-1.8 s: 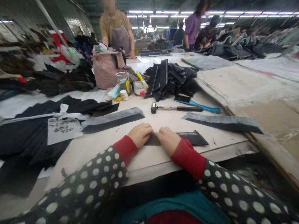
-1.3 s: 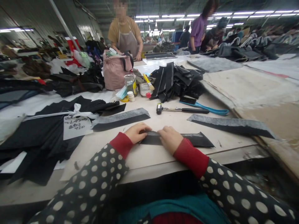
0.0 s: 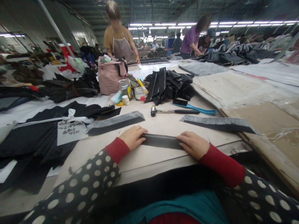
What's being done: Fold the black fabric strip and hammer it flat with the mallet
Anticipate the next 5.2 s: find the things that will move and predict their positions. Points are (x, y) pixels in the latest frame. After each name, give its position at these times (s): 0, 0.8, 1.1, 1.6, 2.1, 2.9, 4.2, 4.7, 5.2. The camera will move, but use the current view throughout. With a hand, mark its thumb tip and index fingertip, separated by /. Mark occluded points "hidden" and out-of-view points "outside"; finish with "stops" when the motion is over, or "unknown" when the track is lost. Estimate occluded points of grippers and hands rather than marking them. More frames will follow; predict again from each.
black fabric strip with folded edge: (163, 141) (175, 162) (174, 162) (175, 163) (176, 164) stops
left hand: (145, 138)/(147, 132) (155, 132)/(154, 128) (151, 130)/(154, 128) (149, 129)/(153, 128) (148, 130)/(153, 133) (155, 132)/(159, 124) (156, 133)/(161, 132) stops
right hand: (181, 143)/(176, 139) (157, 130)/(155, 126) (160, 131)/(154, 127) (160, 130)/(156, 128) (160, 130)/(156, 131) (164, 124)/(162, 124) (171, 129)/(165, 129) (170, 133)/(164, 131) (169, 134)/(163, 131)

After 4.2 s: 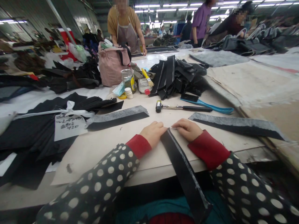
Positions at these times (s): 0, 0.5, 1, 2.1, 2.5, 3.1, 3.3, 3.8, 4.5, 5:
black fabric strip with folded edge: (183, 169) (183, 169) (183, 170) (185, 170) (189, 162) (163, 134) (161, 132) (155, 135) stops
black-handled metal mallet: (182, 108) (182, 108) (182, 108) (182, 108) (182, 108) (182, 108) (182, 108) (181, 108) (201, 125) (206, 137)
left hand: (161, 132)/(167, 131) (161, 132)/(168, 131) (160, 132)/(168, 130) (164, 132)/(164, 129) (162, 132)/(158, 131) (145, 123)/(150, 117) (167, 133)/(172, 129) (172, 138)/(175, 136) (172, 141)/(174, 139) (174, 147)/(173, 146)
right hand: (178, 128)/(171, 128) (176, 133)/(170, 130) (176, 134)/(169, 130) (169, 134)/(168, 135) (175, 131)/(170, 127) (186, 138)/(184, 129) (183, 137)/(178, 129) (187, 114)/(181, 111) (206, 132)/(200, 129) (212, 150)/(202, 136)

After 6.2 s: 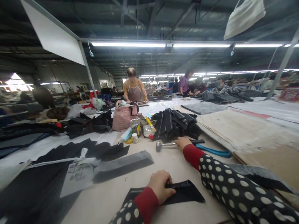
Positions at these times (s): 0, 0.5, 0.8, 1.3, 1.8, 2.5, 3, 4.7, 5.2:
black fabric strip with folded edge: (164, 194) (159, 186) (165, 136) hidden hidden hidden hidden hidden hidden
black fabric strip with grey edge: (250, 175) (250, 175) (250, 175) (237, 170) (239, 169) (188, 193) (193, 192) stops
plain black fabric strip: hidden hidden hidden hidden hidden (126, 169) (124, 170) (131, 165) hidden
stack of grey-edged black strips: (124, 166) (124, 166) (124, 166) (124, 166) (124, 166) (125, 166) (125, 165) (132, 161) (131, 155)
left hand: (174, 195)/(171, 186) (169, 179)/(169, 176) (172, 178)/(179, 171) (176, 185)/(180, 187) (175, 183)/(177, 183) (149, 166)/(149, 163) (151, 167)/(150, 165) (144, 157)/(145, 159) unknown
right hand: (178, 145)/(174, 144) (173, 179)/(169, 178) (175, 135)/(173, 136) (206, 163)/(205, 162) (215, 168)/(212, 169) (165, 185)/(164, 187) (158, 170)/(154, 168) (151, 170)/(151, 169) (151, 171)/(151, 170)

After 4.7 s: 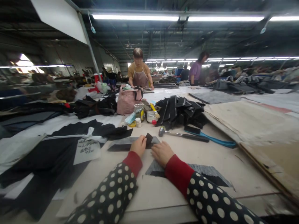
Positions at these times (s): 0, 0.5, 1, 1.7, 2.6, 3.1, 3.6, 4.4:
plain black fabric strip: (133, 146) hidden hidden (191, 191) (191, 173) (188, 174) (188, 173) (183, 172)
right hand: (152, 152)/(152, 150) (152, 152)/(152, 152) (168, 149)/(157, 154) (223, 204)/(214, 196) (221, 173)/(226, 178) (217, 176)/(223, 180) stops

